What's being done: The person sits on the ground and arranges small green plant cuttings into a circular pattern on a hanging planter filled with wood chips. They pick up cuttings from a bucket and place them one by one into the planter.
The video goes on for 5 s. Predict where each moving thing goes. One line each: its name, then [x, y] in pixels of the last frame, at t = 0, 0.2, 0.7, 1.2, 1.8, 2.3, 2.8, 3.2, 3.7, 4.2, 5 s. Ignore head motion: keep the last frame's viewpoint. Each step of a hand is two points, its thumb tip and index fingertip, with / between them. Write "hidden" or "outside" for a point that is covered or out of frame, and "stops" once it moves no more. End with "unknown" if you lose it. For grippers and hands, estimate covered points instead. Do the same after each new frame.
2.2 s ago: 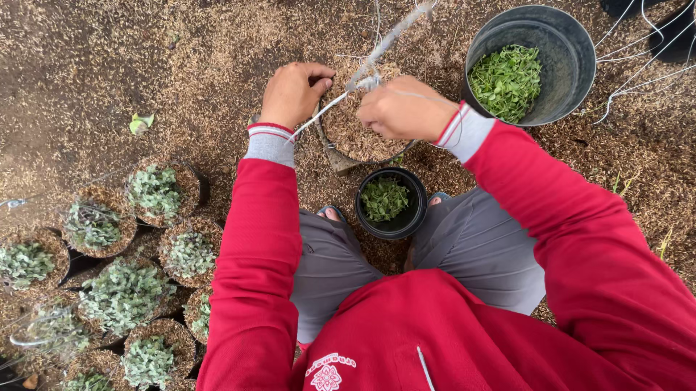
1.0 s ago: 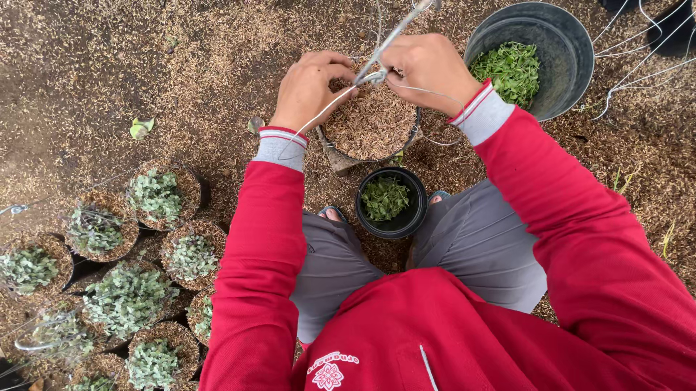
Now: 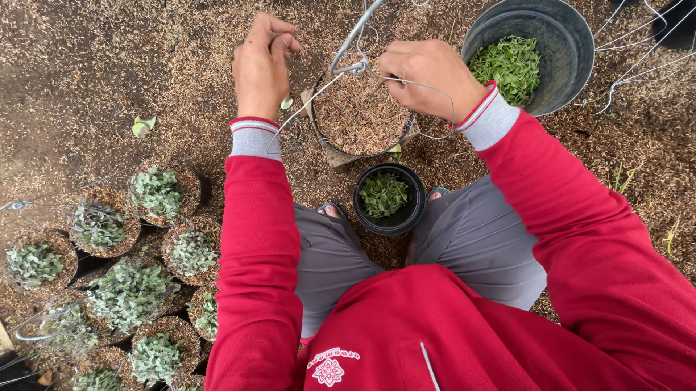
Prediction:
wire pot hanger with hook: [357, 67] [358, 65] [361, 62] [360, 65] [356, 68] [358, 62] [361, 69] [350, 68] [307, 88] [296, 67] [278, 31]
left hand: [283, 30]/[288, 30] [273, 28]/[271, 25] [265, 40]/[254, 42] [250, 27]/[258, 41] [350, 68]/[327, 72] [361, 98]/[360, 86] [337, 75]/[336, 68] [317, 58]/[317, 50] [294, 68]/[293, 56] unknown
right hand: [389, 81]/[390, 78] [391, 80]/[395, 75] [396, 78]/[397, 72] [396, 82]/[396, 78] [409, 69]/[412, 67] [403, 82]/[400, 78] [390, 93]/[382, 89] [441, 92]/[435, 87] [499, 46]/[498, 45] [423, 192]/[422, 186] [381, 182]/[386, 178]

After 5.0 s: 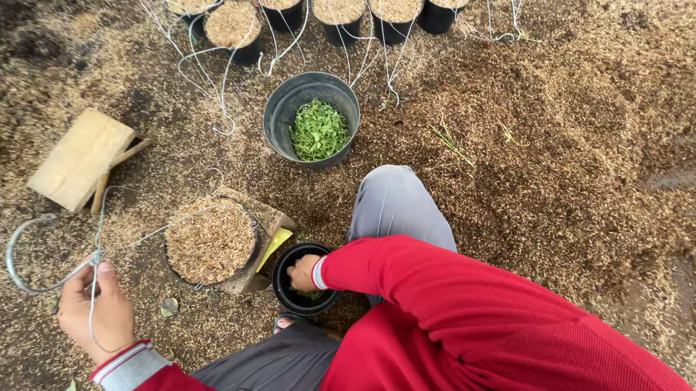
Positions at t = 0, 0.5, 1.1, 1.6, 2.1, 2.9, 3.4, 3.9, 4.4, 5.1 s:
wire pot hanger with hook: [95, 258] [101, 247] [76, 259] [76, 259] [76, 259] [124, 274] [127, 274] [143, 261] [161, 250] [192, 224]
small green leafy cutting: hidden hidden [234, 245] [193, 269] [194, 229] [193, 226] [194, 231] [199, 228] [201, 218] hidden
left hand: [105, 270]/[99, 266] [83, 295]/[74, 287] [176, 325]/[165, 327] [163, 292]/[152, 278] [166, 262]/[164, 253] [176, 252]/[177, 242] [181, 252]/[183, 242] [179, 253]/[180, 247] [179, 251]/[180, 248] [280, 270]/[265, 261]
right hand: [291, 283]/[294, 276] [293, 279]/[292, 276] [256, 250]/[254, 248] [201, 265]/[196, 260] [162, 151]/[166, 156] [166, 260]/[142, 244] [173, 264]/[141, 257] [183, 250]/[158, 244] [188, 233]/[175, 227] [166, 236]/[164, 234]

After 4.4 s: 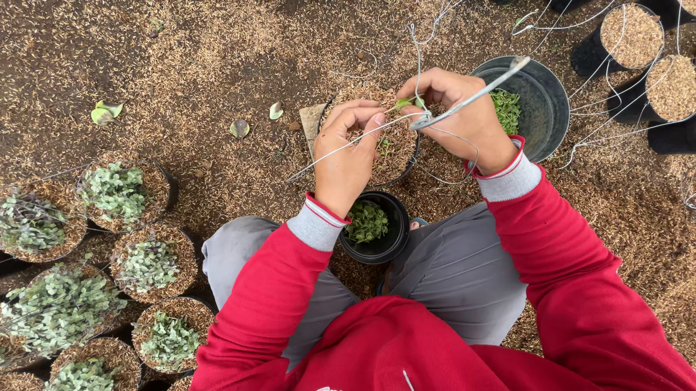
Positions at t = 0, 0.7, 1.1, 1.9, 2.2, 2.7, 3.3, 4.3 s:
wire pot hanger with hook: [422, 118] [432, 115] [443, 115] [434, 104] [434, 101] [422, 109] [421, 105] [435, 103]
small green leafy cutting: [405, 104] hidden hidden [359, 99] stops
small green leafy cutting: [384, 146] [384, 146] [384, 146] [384, 146] [387, 137] [392, 122] [398, 105] [366, 96]
left hand: [381, 119]/[380, 116] [452, 222]/[463, 208] [452, 226]/[466, 209] [414, 178]/[421, 169] [414, 172]/[422, 161] [395, 134]/[384, 119] [384, 130]/[381, 127] [404, 156]/[400, 147]
right hand: [405, 112]/[402, 96] [363, 89]/[364, 85] [357, 96]/[360, 94] [385, 139]/[381, 137] [387, 134]/[384, 129] [410, 100]/[406, 95] [402, 109]/[402, 102] [373, 99]/[370, 92]

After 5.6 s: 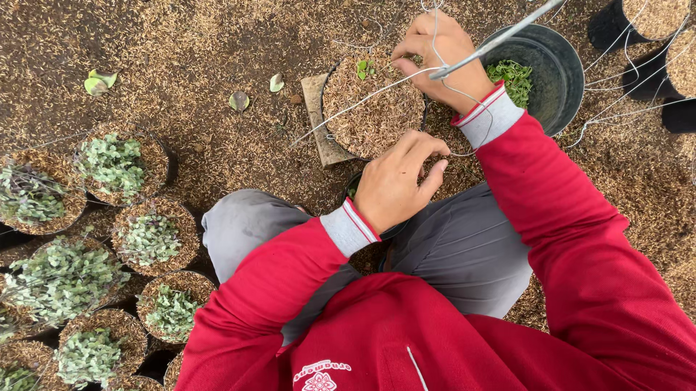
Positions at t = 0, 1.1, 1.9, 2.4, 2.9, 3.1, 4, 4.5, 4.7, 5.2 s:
wire pot hanger with hook: [440, 73] [454, 79] [392, 62] stops
bunch of green cuttings: hidden hidden hidden hidden [385, 203] [401, 205] [431, 172] [429, 181] [424, 184] [436, 180]
left hand: [444, 163]/[444, 150] [444, 165]/[442, 151] [383, 208]/[395, 199] [390, 193]/[387, 193] [385, 201]/[378, 193] [403, 207]/[396, 200] [430, 188]/[433, 166] [385, 165]/[381, 148] [385, 164]/[383, 153] [362, 155]/[353, 159]
right hand: [399, 65]/[403, 61] [387, 69]/[387, 66] [457, 34]/[458, 32] [451, 50]/[449, 50] [451, 52]/[446, 53] [455, 53]/[452, 53] [458, 149]/[415, 152] [449, 156]/[423, 167] [444, 159]/[418, 170] [455, 156]/[429, 167]

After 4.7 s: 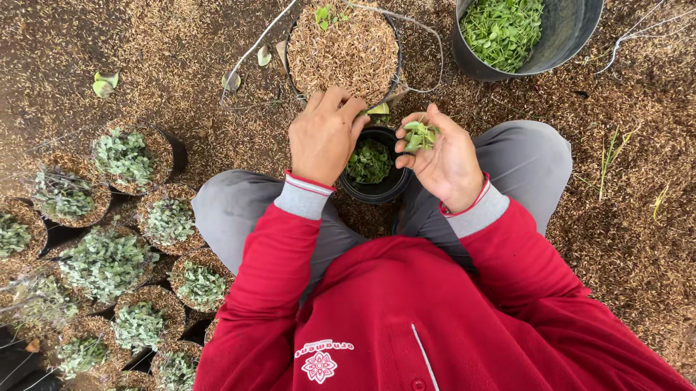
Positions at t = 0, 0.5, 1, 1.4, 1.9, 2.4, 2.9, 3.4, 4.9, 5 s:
bunch of green cuttings: [419, 136] [427, 129] [450, 111] [456, 108] [455, 105] [460, 105] [470, 102] [480, 106] [319, 113] [318, 113]
left hand: [368, 118]/[363, 107] [344, 112]/[336, 118] [333, 141]/[333, 136] [345, 155]/[348, 151] [341, 137]/[344, 126] [379, 131]/[396, 114] [380, 117]/[377, 114] [360, 127]/[360, 123] [280, 89]/[323, 63] [279, 90]/[322, 64]
right hand: [437, 104]/[409, 121] [447, 99]/[417, 116] [470, 84]/[439, 98] [478, 82]/[447, 94] [476, 80]/[445, 91] [483, 79]/[451, 90] [493, 75]/[461, 85] [506, 77]/[474, 89] [325, 132]/[309, 123] [323, 131]/[309, 122]

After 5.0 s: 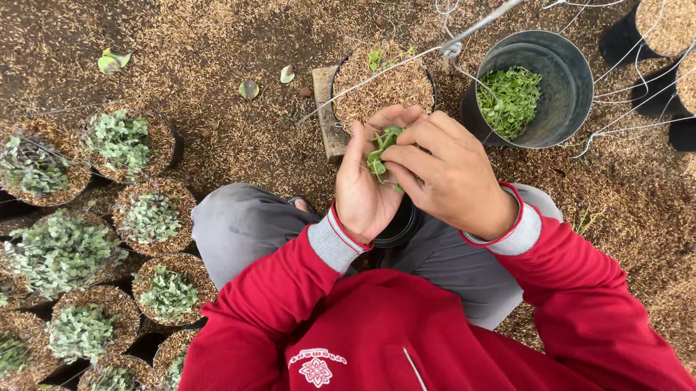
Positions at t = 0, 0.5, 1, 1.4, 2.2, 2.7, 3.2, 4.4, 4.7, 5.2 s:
wire pot hanger with hook: [450, 49] [450, 49] [450, 49] [450, 49] [450, 49] [450, 49] [450, 49] [477, 41] [481, 46] [420, 61]
bunch of green cuttings: [383, 150] [384, 156] [381, 152] [382, 158] [385, 155] [373, 146] [366, 140] [386, 180] [382, 177] [351, 146]
pale green leafy sprig: hidden hidden hidden [393, 137] [423, 138] [426, 129] [414, 121] [377, 62] [373, 64] [373, 69]
left hand: [351, 121]/[400, 109] [353, 121]/[401, 106] [363, 123]/[397, 118] [372, 125]/[384, 126] [410, 147]/[416, 143] [397, 136]/[393, 125] [390, 132]/[385, 123] [398, 185]/[394, 183] [396, 181]/[393, 177] [379, 137]/[380, 133]
right hand: [392, 167]/[388, 157] [392, 169]/[388, 161] [403, 160]/[394, 147] [421, 130]/[405, 117] [436, 132]/[426, 108] [450, 116]/[432, 82] [412, 127]/[408, 110] [374, 66]/[375, 57] [370, 67]/[371, 61] [379, 74]/[377, 56]

